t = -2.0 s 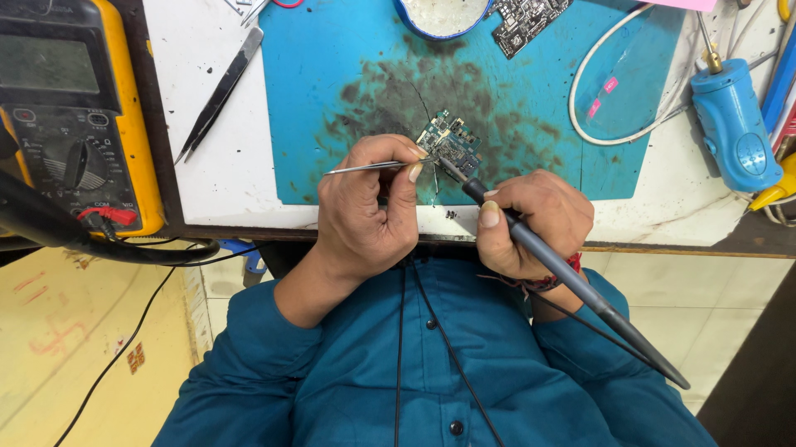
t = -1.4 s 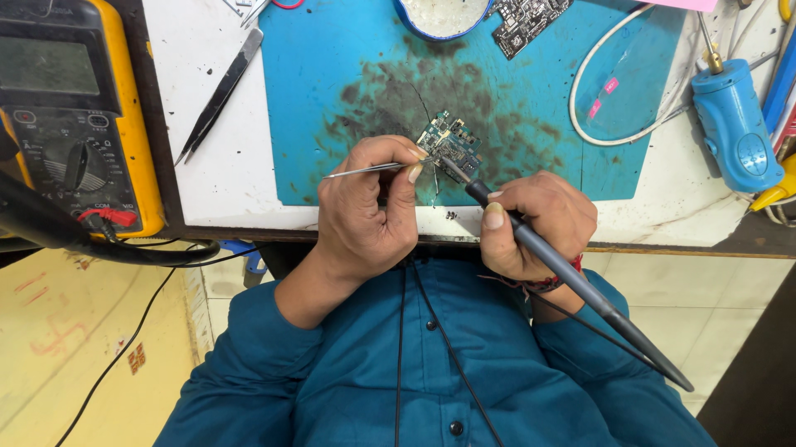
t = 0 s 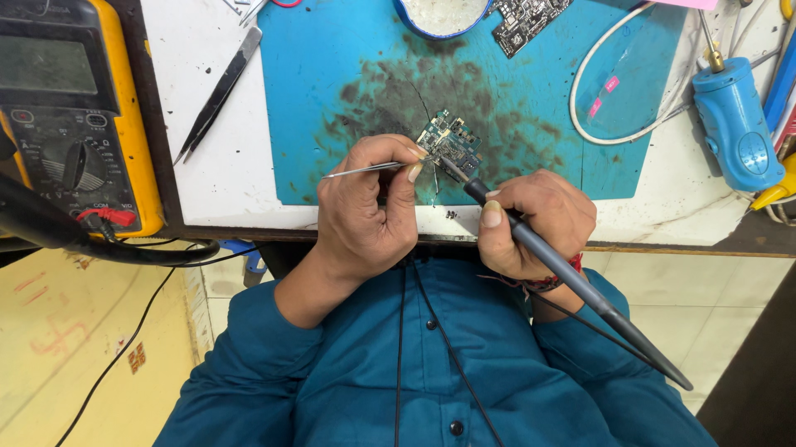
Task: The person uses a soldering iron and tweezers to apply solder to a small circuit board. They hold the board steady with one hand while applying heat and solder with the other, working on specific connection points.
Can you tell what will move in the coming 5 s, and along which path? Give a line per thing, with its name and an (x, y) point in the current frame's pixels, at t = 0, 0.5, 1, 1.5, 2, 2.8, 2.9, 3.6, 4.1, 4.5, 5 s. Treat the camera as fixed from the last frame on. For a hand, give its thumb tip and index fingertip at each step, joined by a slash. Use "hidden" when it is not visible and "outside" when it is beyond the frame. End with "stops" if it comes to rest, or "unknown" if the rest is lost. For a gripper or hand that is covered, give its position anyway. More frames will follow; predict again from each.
right hand: (489, 199)/(505, 201) (495, 194)/(509, 194) (496, 195)/(510, 195) (494, 193)/(509, 194) (494, 193)/(509, 194) (497, 191)/(511, 192) stops

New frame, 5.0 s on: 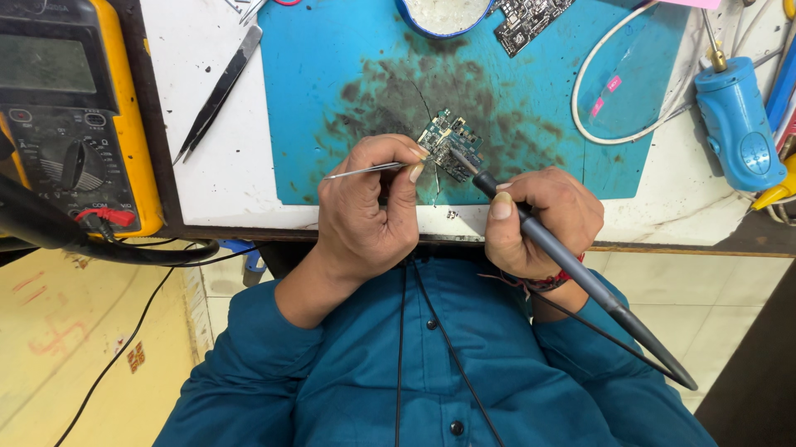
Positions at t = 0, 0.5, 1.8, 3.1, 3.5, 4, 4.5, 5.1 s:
grey soldering iron: (557, 251) (558, 251) (555, 252) (538, 219) (489, 172) (528, 176) (562, 237) (569, 242)
silver metal tweezers: (376, 168) (376, 167) (374, 168) (375, 174) (382, 155) (358, 136) (372, 135) (378, 137)
left hand: (417, 161)/(411, 154) (416, 161)/(410, 155) (416, 161)/(410, 155) (418, 160)/(410, 151) (415, 154)/(414, 139) (402, 142)/(396, 127) (418, 141)/(409, 127) (421, 141)/(414, 128)
right hand: (501, 188)/(513, 191) (503, 189)/(515, 192) (501, 188)/(515, 191) (493, 178)/(525, 156) (455, 165)/(468, 127) (491, 163)/(526, 108) (507, 185)/(520, 179) (500, 183)/(511, 185)

